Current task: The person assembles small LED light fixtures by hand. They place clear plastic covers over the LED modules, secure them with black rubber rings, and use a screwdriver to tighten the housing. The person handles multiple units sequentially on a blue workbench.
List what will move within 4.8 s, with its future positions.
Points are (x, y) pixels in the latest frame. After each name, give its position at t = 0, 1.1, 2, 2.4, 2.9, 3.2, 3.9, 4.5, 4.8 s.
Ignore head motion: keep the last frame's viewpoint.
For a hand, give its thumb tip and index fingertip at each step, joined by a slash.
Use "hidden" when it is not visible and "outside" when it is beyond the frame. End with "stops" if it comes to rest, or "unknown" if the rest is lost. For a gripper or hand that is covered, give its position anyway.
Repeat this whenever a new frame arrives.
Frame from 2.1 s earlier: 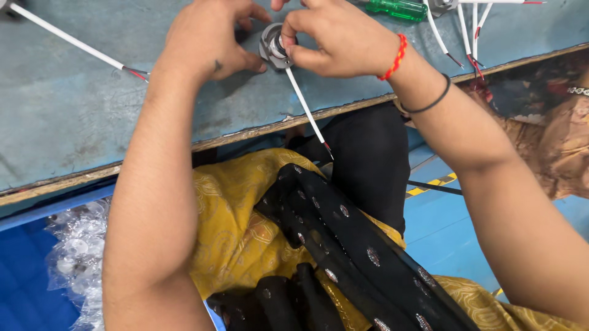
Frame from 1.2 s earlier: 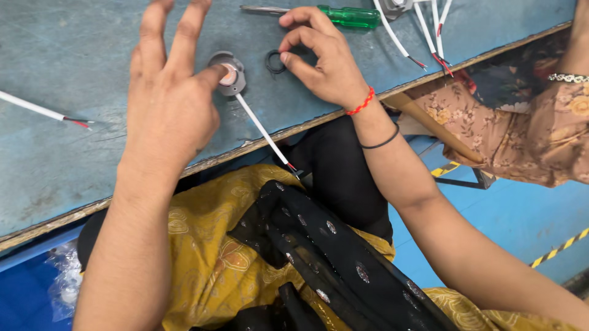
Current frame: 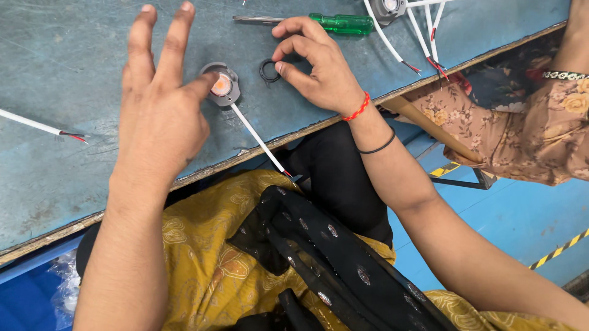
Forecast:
grey LED housing with white cable: (221, 85) (221, 85) (221, 85) (221, 85) (231, 84) (234, 84) (234, 82) (234, 84) (232, 74)
left hand: (193, 101)/(212, 84) (184, 109)/(208, 88) (193, 109)/(218, 87) (185, 112)/(214, 85) (214, 65)/(217, 53) (220, 69)/(220, 53) (219, 68)/(219, 54) (223, 67)/(219, 49) (216, 109)/(209, 36)
right hand: (281, 67)/(281, 60) (280, 68)/(279, 60) (281, 68)/(281, 62) (280, 67)/(280, 58) (274, 103)/(239, 90) (271, 103)/(234, 89) (275, 98)/(239, 86) (275, 91)/(240, 73) (301, 68)/(295, 43)

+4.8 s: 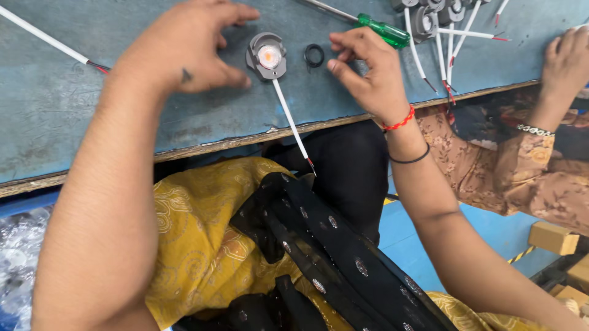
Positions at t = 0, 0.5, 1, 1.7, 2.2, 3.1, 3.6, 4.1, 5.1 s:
grey LED housing with white cable: (267, 56) (259, 49) (263, 44) (263, 44) (264, 46) (263, 49) (259, 47) (265, 50) (269, 51)
black rubber ring: (314, 56) (309, 56) (254, 49) (258, 48) (257, 49) (264, 52) (262, 50) (269, 53) (274, 54)
left hand: (244, 86)/(252, 15) (252, 84)/(260, 26) (253, 78)/(257, 17) (255, 77)/(261, 20) (257, 77)/(261, 18) (258, 79)/(260, 26) (258, 77)/(259, 24) (258, 80)/(255, 28) (261, 79)/(251, 31)
right hand: (331, 63)/(333, 38) (313, 68)/(311, 43) (275, 58)/(264, 31) (273, 67)/(265, 31) (281, 60)/(271, 35) (279, 61)/(273, 37) (279, 67)/(281, 58) (287, 60)/(277, 44) (282, 62)/(273, 41)

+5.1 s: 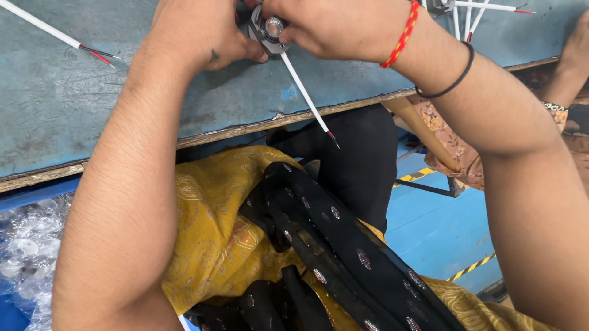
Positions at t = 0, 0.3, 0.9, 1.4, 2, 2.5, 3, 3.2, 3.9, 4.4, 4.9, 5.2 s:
grey LED housing with white cable: (270, 29) (265, 29) (268, 27) (267, 27) (268, 29) (257, 17) (261, 21) (255, 16) outside outside outside outside
black rubber ring: (273, 28) (269, 27) (270, 26) (269, 26) (270, 26) (262, 17) (265, 21) (261, 14) outside outside outside outside
green-handled screwdriver: (383, 1) (383, 1) (383, 1) (383, 1) (383, 1) (383, 1) (383, 1) (383, 1) outside outside outside outside
left hand: (263, 61)/(251, 9) (264, 62)/(248, 11) (263, 59)/(246, 20) (261, 61)/(243, 20) (262, 60)/(247, 17) (256, 56)/(245, 7) (255, 57)/(238, 3) (251, 53)/(238, 3) outside outside outside outside
right hand: (283, 39)/(272, 16) (271, 42)/(274, 7) (277, 36)/(264, 18) (277, 38)/(266, 20) (273, 36)/(269, 20) (263, 27)/(261, 2) (271, 33)/(267, 7) (261, 23)/(262, 2) outside outside (251, 28)/outside (250, 31)/outside

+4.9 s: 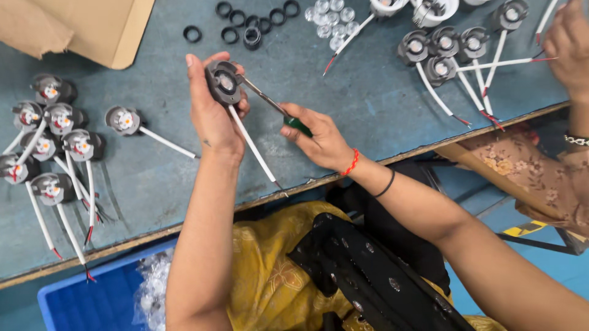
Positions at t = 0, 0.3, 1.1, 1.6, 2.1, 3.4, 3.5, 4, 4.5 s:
grey LED housing with white cable: (225, 83) (216, 81) (211, 81) (212, 81) (214, 81) (201, 77) (205, 78) (210, 82) (205, 82)
black rubber ring: (226, 82) (217, 79) (216, 81) (217, 79) (221, 80) (208, 77) (212, 78) (216, 81) (210, 82)
left hand: (183, 60)/(225, 57) (173, 63)/(213, 50) (165, 78)/(209, 58) (166, 75)/(211, 57) (174, 83)/(213, 61) (158, 82)/(198, 57) (165, 84)/(200, 56) (163, 84)/(206, 62) (153, 85)/(199, 62)
right hand: (284, 131)/(280, 108) (284, 131)/(281, 114) (278, 133)/(277, 112) (278, 133)/(275, 113) (275, 135)/(272, 114) stops

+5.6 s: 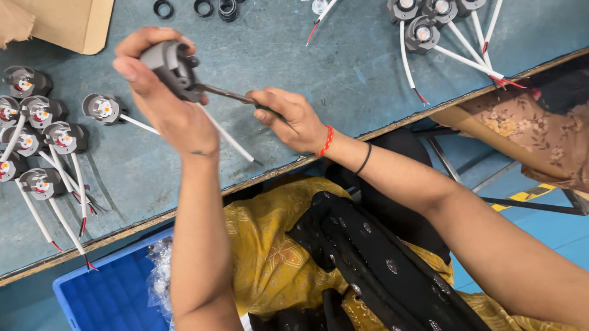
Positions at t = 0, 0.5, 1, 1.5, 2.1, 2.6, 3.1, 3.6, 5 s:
grey LED housing with white cable: (173, 71) (174, 76) (177, 74) (167, 87) (177, 87) (209, 82) (180, 83) (231, 93) (237, 87)
black rubber ring: (186, 69) (181, 76) (177, 82) (172, 88) (182, 87) (183, 85) (184, 83) (234, 93) (243, 88)
green-handled screwdriver: (247, 99) (245, 106) (243, 107) (258, 108) (248, 108) (231, 103) (296, 55) (313, 68) (313, 68)
left hand: (121, 77)/(169, 41) (131, 84)/(177, 47) (119, 71)/(180, 47) (85, 77)/(170, 61) (96, 63)/(185, 62) (126, 60)/(206, 56) (114, 65)/(188, 62) (183, 61)/(239, 72) (197, 57)/(244, 67)
right hand: (256, 115)/(248, 96) (254, 119)/(241, 104) (253, 122)/(241, 107) (267, 121)/(254, 104) (268, 121)/(256, 100) (263, 118)/(255, 97) (312, 70)/(306, 51) (253, 101)/(243, 82) (254, 105)/(249, 76)

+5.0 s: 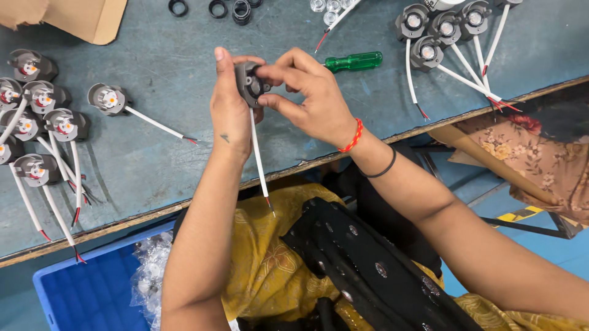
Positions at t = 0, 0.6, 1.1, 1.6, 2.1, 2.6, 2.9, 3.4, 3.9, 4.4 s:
grey LED housing with white cable: (249, 85) (253, 76) (189, 68) (211, 72) (217, 72) (219, 72) (216, 75) (230, 73) (232, 60) (209, 78)
black rubber ring: (255, 85) (221, 76) (193, 68) (214, 71) (220, 72) hidden hidden hidden hidden (210, 77)
green-handled screwdriver: (329, 65) (329, 65) (312, 78) (276, 103) (283, 95) (280, 99) (279, 101) (284, 101) (283, 94) (316, 94)
left hand: (215, 53)/(257, 67) (230, 56)/(254, 60) (142, 49)/(189, 48) (166, 51)/(209, 45) (170, 47)/(215, 43) (185, 71)/(221, 44) (187, 76)/(217, 45) (209, 71)/(228, 44) (214, 70)/(230, 44) (153, 58)/(222, 61)
right hand: (265, 103)/(263, 74) (259, 94)/(256, 74) (314, 90)/(311, 73) (276, 121)/(270, 111) (276, 113)/(277, 110) (266, 118)/(272, 119) (265, 118)/(272, 119) (267, 120)/(275, 121) (270, 117)/(274, 118) (292, 116)/(289, 110)

